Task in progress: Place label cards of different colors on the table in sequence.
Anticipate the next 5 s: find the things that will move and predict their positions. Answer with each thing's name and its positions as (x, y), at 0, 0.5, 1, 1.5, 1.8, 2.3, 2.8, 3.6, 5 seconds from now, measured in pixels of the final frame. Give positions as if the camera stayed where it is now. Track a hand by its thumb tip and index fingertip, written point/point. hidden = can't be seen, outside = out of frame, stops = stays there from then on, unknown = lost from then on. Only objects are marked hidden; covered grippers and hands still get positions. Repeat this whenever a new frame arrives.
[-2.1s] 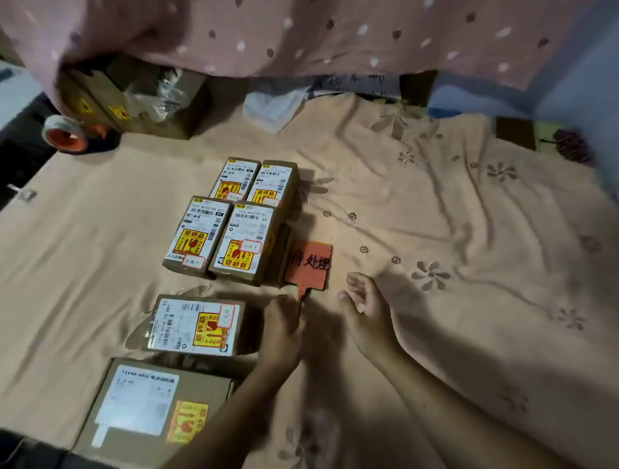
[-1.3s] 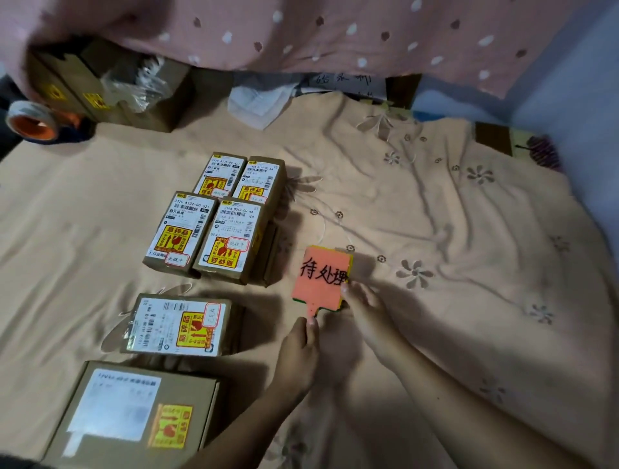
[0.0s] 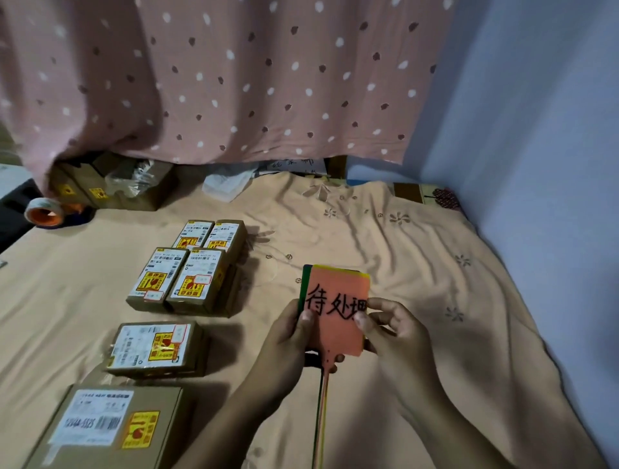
orange label card (待处理): (336, 311) (300, 301) (317, 297) (269, 316) (265, 315) stops
yellow label card (处理中): (339, 270) (262, 284) (218, 294) (206, 277) (207, 281) (221, 286) (296, 315) (327, 328) (347, 316)
green label card (已完成): (305, 284) (246, 281) hidden hidden hidden hidden (264, 295) (298, 311) (293, 309)
left hand: (309, 309)/(326, 307) (273, 302)/(289, 293) (203, 307)/(217, 303) (194, 291)/(206, 288) (195, 296)/(206, 293) (211, 299)/(219, 301) (271, 320)/(287, 321) (293, 335)/(305, 330) (277, 330)/(286, 329)
right hand: (357, 313)/(362, 302) (319, 300)/(322, 297) (330, 302)/(325, 294) (282, 319)/(283, 309) (275, 329)/(275, 317) (260, 289)/(254, 298) (319, 327)/(319, 324) (342, 339)/(344, 337) (355, 344)/(353, 325)

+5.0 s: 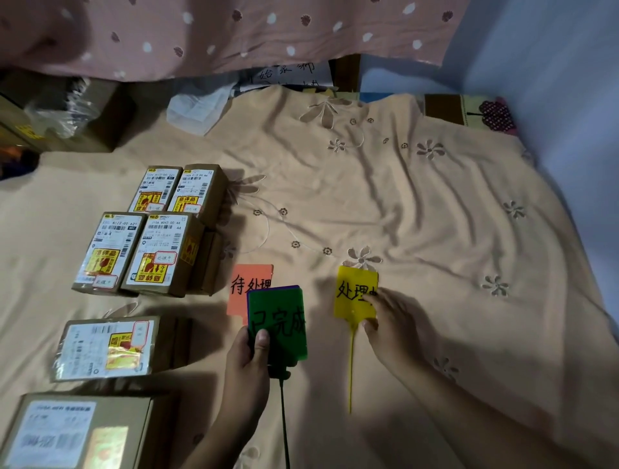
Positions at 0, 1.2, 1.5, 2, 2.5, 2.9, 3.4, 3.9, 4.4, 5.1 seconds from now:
green label card (已完成): (277, 324) (430, 340) (475, 322) (460, 298) (460, 300) (455, 298) stops
purple label card (异常): hidden (382, 356) (409, 345) (408, 330) (403, 333) (412, 326) (499, 339) (515, 363) (571, 349) (589, 326)
left hand: (262, 330)/(275, 329) (369, 360)/(388, 366) (385, 347)/(405, 355) (387, 331)/(399, 342) (383, 334)/(396, 343) (386, 329)/(405, 338) (433, 361)/(460, 355) (434, 387)/(466, 378) (529, 367)/(546, 374) (524, 366)/(539, 360)
right hand: (366, 324)/(364, 299) (457, 366)/(459, 349) (506, 342)/(504, 316) (447, 328)/(447, 296) (449, 331)/(437, 310) (443, 323)/(427, 312) (530, 357)/(547, 342) (557, 389)/(586, 366) (534, 381)/(570, 347) (559, 341)/(584, 326)

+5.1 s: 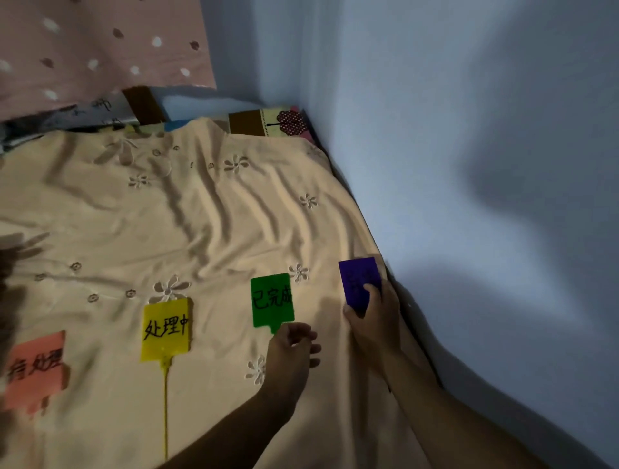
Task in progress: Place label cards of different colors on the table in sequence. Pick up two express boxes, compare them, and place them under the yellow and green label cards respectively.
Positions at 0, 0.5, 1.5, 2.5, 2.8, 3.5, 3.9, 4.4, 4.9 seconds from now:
left hand: (303, 340)/(311, 331) (272, 351)/(279, 340) (285, 331)/(273, 296) (93, 405)/(105, 386) outside outside outside outside outside
right hand: (344, 304)/(363, 284) (343, 309)/(361, 292) (332, 321)/(342, 289) (155, 370)/(158, 338) outside outside outside outside outside

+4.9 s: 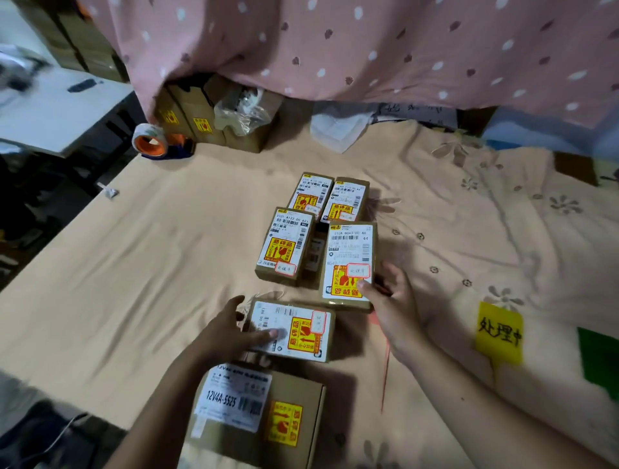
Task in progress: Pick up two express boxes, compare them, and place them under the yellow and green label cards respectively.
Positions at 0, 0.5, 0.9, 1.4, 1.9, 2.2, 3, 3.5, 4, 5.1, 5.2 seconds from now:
small express box with 处理中 sticker: (348, 263) (345, 293) (355, 293) (453, 300) outside outside outside outside outside outside outside
small express box with 已完成 sticker: (290, 331) (288, 349) (290, 334) (376, 317) (571, 385) outside hidden hidden hidden outside outside
left hand: (281, 333)/(244, 296) (284, 323)/(255, 305) (275, 298)/(260, 287) (351, 280)/(340, 262) (598, 323)/(534, 314) outside unknown
right hand: (357, 283)/(378, 262) (358, 317)/(371, 286) (370, 318)/(373, 289) (488, 332)/(478, 296) outside outside unknown

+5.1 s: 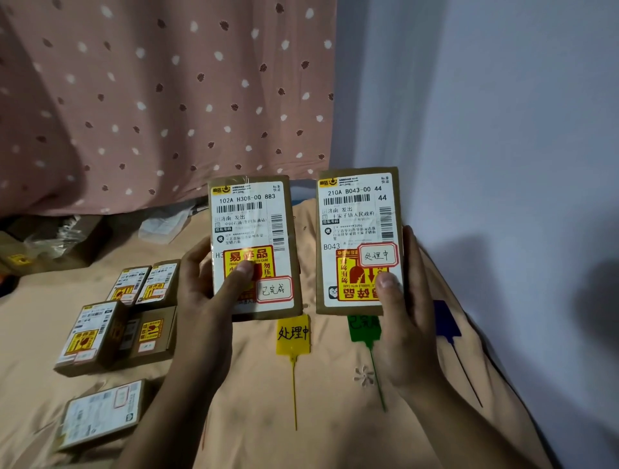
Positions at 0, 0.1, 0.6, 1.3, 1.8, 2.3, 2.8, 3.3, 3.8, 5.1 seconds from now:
small express box with 处理中 sticker: (360, 240) (361, 242) (344, 256) (331, 287) (305, 353) (299, 385) (289, 371) (289, 370) (289, 369) (282, 369)
small express box with 已完成 sticker: (253, 247) (252, 248) (224, 265) (205, 311) (205, 306) (198, 313) (200, 306) (199, 304) (201, 304) (213, 310)
left hand: (243, 267)/(220, 235) (242, 268)/(220, 235) (218, 284)/(191, 258) (198, 324)/(187, 308) (202, 312)/(189, 303) (194, 316)/(185, 311) (197, 311)/(185, 306) (195, 310)/(184, 304) (197, 306)/(185, 302) (206, 318)/(195, 303)
right hand: (385, 276)/(400, 232) (385, 277)/(399, 236) (363, 287)/(372, 247) (342, 300)/(345, 278) (314, 363)/(315, 347) (309, 397)/(307, 383) (299, 382)/(297, 366) (298, 384)/(294, 368) (285, 380)/(305, 359) (282, 377)/(294, 347)

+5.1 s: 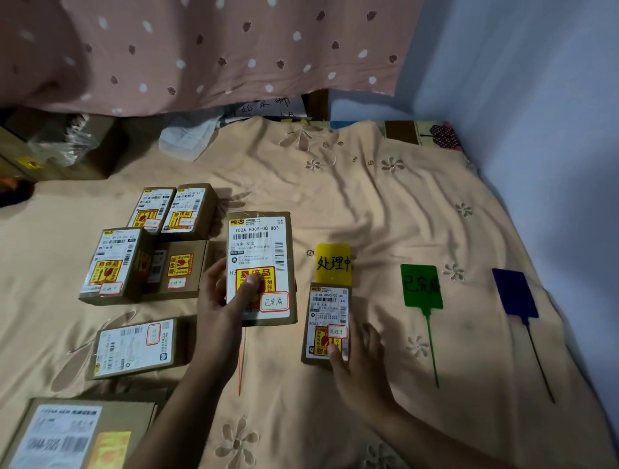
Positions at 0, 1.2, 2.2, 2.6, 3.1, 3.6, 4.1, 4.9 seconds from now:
small express box with 已完成 sticker: (260, 268) (464, 351) (442, 329) (437, 364) (421, 358) (432, 349) (437, 353) (437, 353)
left hand: (253, 280)/(237, 254) (378, 334)/(379, 251) (401, 320)/(386, 294) (411, 355)/(420, 350) (404, 348)/(407, 345) (430, 350)/(434, 336) (415, 338)/(410, 324) (143, 334)/(155, 341)
right hand: (333, 345)/(346, 311) (553, 336)/(515, 223) (493, 317)/(484, 264) (456, 346)/(439, 332) (439, 343)/(425, 335) (442, 340)/(437, 327) (466, 328)/(468, 315) (236, 310)/(241, 340)

